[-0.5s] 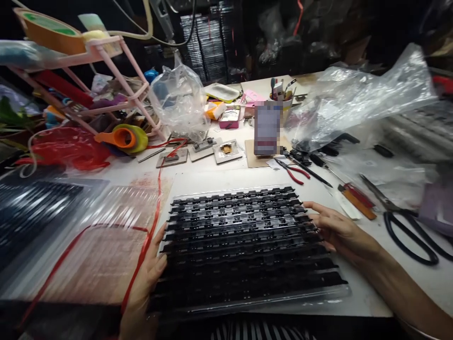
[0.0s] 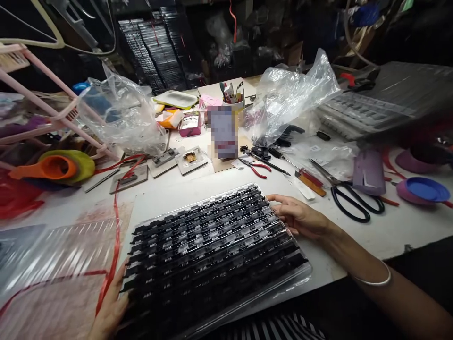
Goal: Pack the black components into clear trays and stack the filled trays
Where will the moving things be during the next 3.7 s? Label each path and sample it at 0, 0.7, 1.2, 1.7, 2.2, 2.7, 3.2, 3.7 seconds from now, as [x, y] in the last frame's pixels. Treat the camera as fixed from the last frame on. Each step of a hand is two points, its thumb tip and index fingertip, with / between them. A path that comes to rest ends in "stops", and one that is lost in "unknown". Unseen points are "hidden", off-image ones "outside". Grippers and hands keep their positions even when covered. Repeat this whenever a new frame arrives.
clear tray of black components: [209, 262] [218, 269] [214, 265] [210, 267] [209, 268] [212, 268] [213, 274] [205, 273]
right hand: [273, 213]/[263, 203] [290, 230]/[281, 224] [287, 243]/[279, 231] [289, 242]/[283, 230] [293, 246]/[282, 240] [291, 251]/[280, 237] [293, 250]/[284, 237] [288, 252]/[276, 239]

